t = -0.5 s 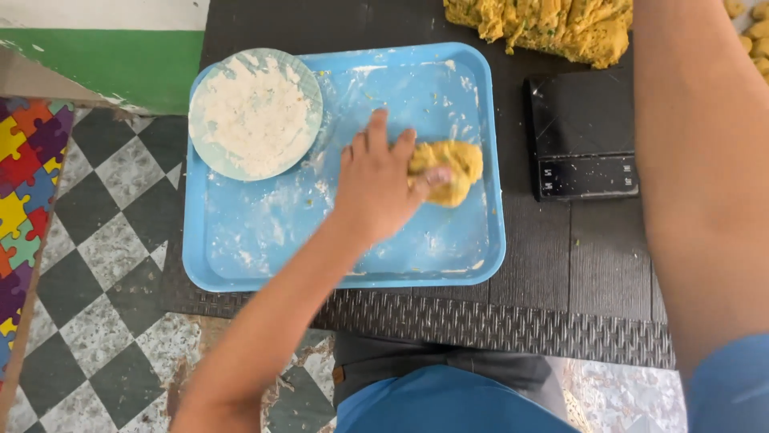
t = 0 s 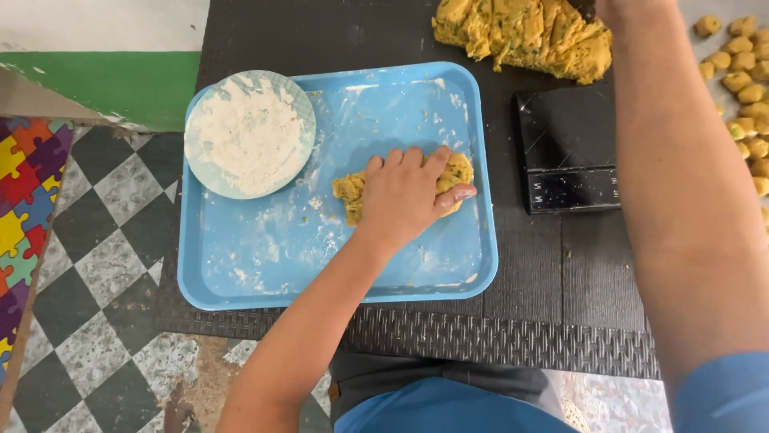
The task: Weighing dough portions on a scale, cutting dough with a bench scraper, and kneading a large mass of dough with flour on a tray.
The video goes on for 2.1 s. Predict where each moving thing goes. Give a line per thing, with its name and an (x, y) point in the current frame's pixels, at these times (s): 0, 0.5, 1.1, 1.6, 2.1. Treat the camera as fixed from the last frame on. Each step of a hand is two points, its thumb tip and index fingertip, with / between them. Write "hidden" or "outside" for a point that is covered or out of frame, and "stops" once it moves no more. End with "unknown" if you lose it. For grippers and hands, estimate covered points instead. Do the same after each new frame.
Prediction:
yellow herb dough portion: (405, 186) (418, 193) (399, 191) (400, 209) (389, 209)
bench scraper with black and yellow handle: hidden hidden (387, 135) (423, 170) hidden
left hand: (468, 193)/(439, 150) (441, 201)/(422, 149) (418, 219)/(403, 176) (394, 208)/(393, 171) (374, 207)/(362, 173)

